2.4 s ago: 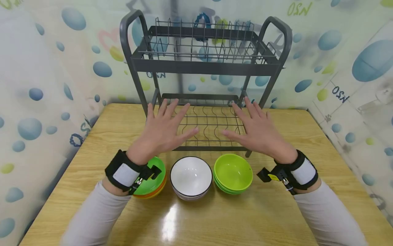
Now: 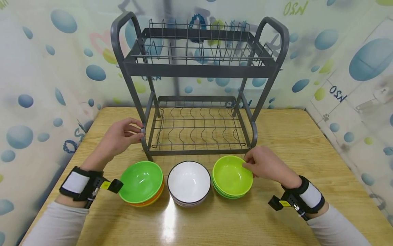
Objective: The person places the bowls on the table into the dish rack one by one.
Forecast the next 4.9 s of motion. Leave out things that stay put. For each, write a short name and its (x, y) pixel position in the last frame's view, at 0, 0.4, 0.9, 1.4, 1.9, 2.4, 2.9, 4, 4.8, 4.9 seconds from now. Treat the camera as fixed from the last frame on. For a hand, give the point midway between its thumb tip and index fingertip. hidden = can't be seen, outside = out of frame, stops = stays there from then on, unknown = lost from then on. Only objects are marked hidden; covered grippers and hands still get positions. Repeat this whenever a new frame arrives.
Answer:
lime green plastic bowl: (233, 176) (235, 165) (232, 150) (212, 147) (207, 148) (200, 142) (187, 117) (174, 95) stops
left hand: (139, 131) (139, 132) (141, 128) (183, 133) (193, 143) (189, 132) (175, 107) (163, 86) (165, 92) (165, 93)
right hand: (240, 166) (243, 156) (241, 144) (222, 140) (216, 140) (217, 139) (246, 127) (250, 127) stops

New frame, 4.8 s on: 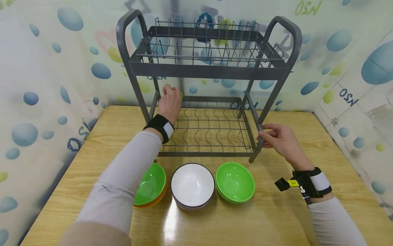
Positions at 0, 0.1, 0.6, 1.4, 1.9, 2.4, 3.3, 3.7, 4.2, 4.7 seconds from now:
lime green plastic bowl: (181, 96) (180, 97) (177, 98) (176, 105) (175, 105) (169, 107) stops
left hand: (170, 92) (170, 93) (165, 95) (164, 98) (164, 102) (172, 94) (146, 125) (147, 130) (147, 133) (147, 133)
right hand: (256, 130) (256, 130) (256, 130) (256, 129) (256, 129) (257, 130) (256, 130) (257, 130) (258, 137) (252, 164)

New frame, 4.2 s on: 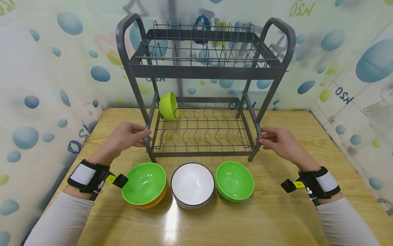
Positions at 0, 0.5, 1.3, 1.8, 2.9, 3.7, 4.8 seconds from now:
green plastic bowl: (235, 180) (235, 180) (234, 181) (234, 180) (236, 171) (228, 157) (211, 157)
left hand: (146, 133) (147, 134) (147, 135) (147, 134) (147, 135) (148, 131) (200, 148)
right hand: (256, 135) (250, 163) (233, 172) (234, 169) (236, 155) (233, 142) (218, 143)

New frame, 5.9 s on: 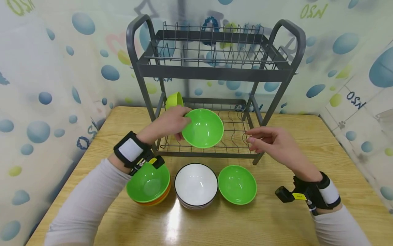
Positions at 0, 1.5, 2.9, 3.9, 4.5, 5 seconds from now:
green plastic bowl: (203, 128) (200, 93) (203, 98) (199, 103) (199, 106) (195, 107)
left hand: (190, 120) (190, 77) (193, 96) (189, 104) (192, 105) (192, 107)
right hand: (245, 138) (262, 133) stops

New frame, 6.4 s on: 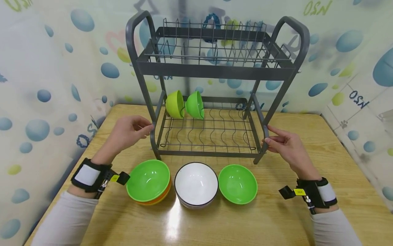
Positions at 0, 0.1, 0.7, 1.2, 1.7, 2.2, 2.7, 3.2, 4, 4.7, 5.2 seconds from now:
green plastic bowl: (238, 184) (238, 184) (238, 184) (238, 184) (238, 184) (238, 184) (239, 185) (242, 175) (233, 158) (220, 158) (217, 155)
left hand: (149, 127) (150, 128) (150, 129) (151, 130) (151, 130) (150, 130) (151, 130) (150, 130) (183, 136) (210, 148) (205, 148)
right hand: (263, 132) (263, 132) (264, 134) (259, 161) (244, 171) (240, 177) (241, 177) (244, 166) (241, 154) (229, 152) (226, 150)

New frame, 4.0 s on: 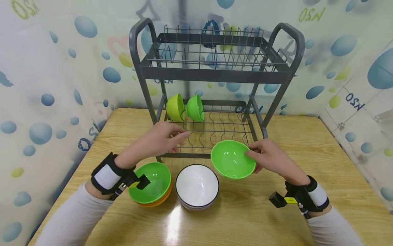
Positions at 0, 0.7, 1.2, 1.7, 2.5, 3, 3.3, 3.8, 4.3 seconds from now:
green plastic bowl: (233, 159) (221, 159) (217, 157) (210, 132) (210, 98) (215, 96) (221, 100) (222, 101) (224, 102)
left hand: (184, 138) (210, 150) (206, 150) (200, 123) (196, 81) (204, 87) (209, 91) (212, 94) (215, 99)
right hand: (240, 155) (229, 153) (226, 151) (249, 141) (261, 140) stops

